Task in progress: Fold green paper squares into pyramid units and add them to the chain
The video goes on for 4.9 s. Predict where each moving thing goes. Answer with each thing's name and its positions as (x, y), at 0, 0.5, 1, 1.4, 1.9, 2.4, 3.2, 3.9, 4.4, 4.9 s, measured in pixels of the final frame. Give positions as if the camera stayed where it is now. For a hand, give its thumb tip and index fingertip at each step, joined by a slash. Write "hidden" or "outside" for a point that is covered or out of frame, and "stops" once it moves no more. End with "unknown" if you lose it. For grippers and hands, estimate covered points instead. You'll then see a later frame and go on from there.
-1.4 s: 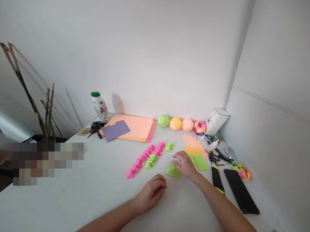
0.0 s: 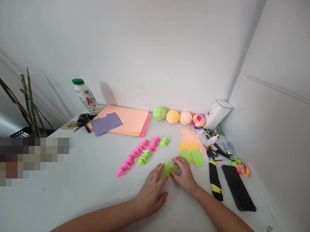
green paper square: (169, 169) (165, 180) (164, 176) stops
left hand: (163, 192)/(170, 178) (160, 165)/(166, 169) (164, 171)/(162, 175) (163, 171)/(166, 182) (167, 177)/(166, 180) (167, 176)/(165, 180) (167, 175)/(167, 177) (167, 175)/(166, 178) (168, 179)/(166, 181) (168, 181)/(164, 183)
right hand: (172, 171)/(171, 160) (176, 176)/(170, 181) (170, 181)/(164, 182) (170, 176)/(170, 180) (170, 173)/(170, 166) (169, 173)/(170, 178) stops

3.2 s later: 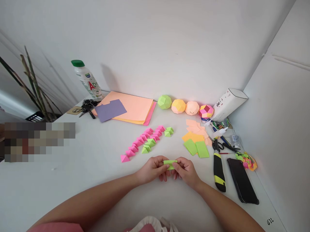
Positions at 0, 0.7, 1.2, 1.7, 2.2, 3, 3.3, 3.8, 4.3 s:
left hand: (171, 165)/(171, 166) (172, 165)/(170, 167) (172, 168)/(170, 170) (172, 170)/(168, 172) (172, 170)/(169, 171) (171, 170)/(167, 173) (170, 172)/(167, 173) (170, 168)/(168, 172) (171, 168)/(168, 172)
right hand: (173, 163)/(174, 168) (174, 163)/(173, 168) (173, 164)/(174, 168) (173, 164)/(174, 169) (174, 163)/(175, 169) (172, 166)/(174, 169) (171, 173)/(173, 171) (175, 170)/(175, 170) (176, 167)/(173, 171)

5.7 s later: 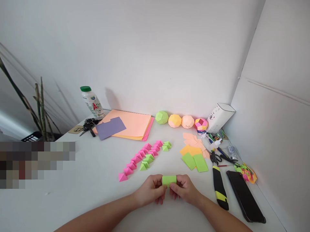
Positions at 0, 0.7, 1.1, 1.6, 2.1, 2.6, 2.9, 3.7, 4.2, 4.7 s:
green paper square: (169, 180) (169, 179) (169, 179) (167, 182) (167, 181) (167, 181) (166, 180) (164, 184) (166, 183) (166, 179)
left hand: (169, 187)/(167, 190) (170, 184)/(165, 186) (169, 183)/(163, 185) (162, 168)/(164, 177) (164, 171)/(165, 179) (166, 171)/(162, 181) (164, 170)/(162, 179) (163, 168)/(160, 178) (169, 180)/(167, 181) (168, 175)/(165, 181)
right hand: (170, 185)/(171, 189) (170, 185)/(173, 187) (172, 184)/(178, 183) (171, 187)/(176, 184) (171, 184)/(175, 183) (171, 187)/(171, 169) (172, 187)/(167, 179) (170, 188)/(167, 191) (170, 184)/(167, 186) (169, 192)/(166, 184)

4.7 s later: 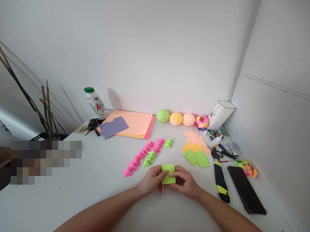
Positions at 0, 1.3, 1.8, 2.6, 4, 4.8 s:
left hand: (170, 170)/(168, 176) (172, 178)/(169, 180) (171, 174)/(169, 177) (171, 174)/(170, 176) (171, 176)/(168, 179) (170, 177)/(167, 178)
right hand: (172, 187)/(169, 179) (172, 176)/(174, 180) (174, 173)/(176, 169) (173, 172)/(176, 180) (178, 172)/(179, 175) (175, 175)/(177, 177)

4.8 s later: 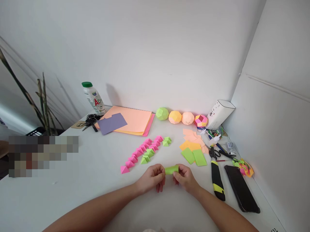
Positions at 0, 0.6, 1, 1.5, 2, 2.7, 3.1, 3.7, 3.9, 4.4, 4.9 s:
green paper square: (171, 170) (168, 170) (171, 172) (172, 174) (169, 177) (167, 179) (168, 182) (167, 178) (167, 180) (167, 178) (171, 179)
left hand: (168, 175)/(164, 175) (169, 174)/(165, 177) (167, 167)/(164, 173) (169, 174)/(166, 177) (168, 174)/(166, 179) (168, 172)/(167, 176) (167, 177)/(167, 181) (167, 171)/(163, 174) (167, 174)/(164, 177) stops
right hand: (172, 172)/(174, 175) (176, 169)/(178, 171) (170, 176)/(171, 177) (170, 176)/(173, 177) (169, 180)/(171, 179) (169, 178)/(169, 180) (170, 178)/(170, 180) (171, 176)/(175, 176) (171, 178)/(172, 178) (173, 175)/(174, 176) (173, 175)/(177, 179)

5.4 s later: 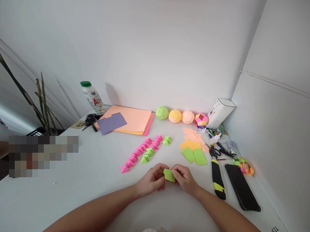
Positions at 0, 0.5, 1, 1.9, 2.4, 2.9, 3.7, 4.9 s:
green paper square: (169, 175) (168, 184) (172, 178) (167, 180) (168, 181) (168, 173) (167, 172) (169, 171)
left hand: (168, 180)/(168, 171) (169, 173)/(165, 176) (169, 180)/(168, 178) (166, 168)/(166, 174) (168, 171)/(165, 178) (167, 167)/(165, 174) (167, 167)/(165, 173) (171, 175)/(167, 177)
right hand: (173, 170)/(173, 177) (169, 174)/(171, 181) (173, 170)/(171, 173) (170, 176)/(167, 172) (172, 171)/(173, 176) (175, 173)/(176, 168) (169, 176)/(170, 180) (171, 172)/(173, 175)

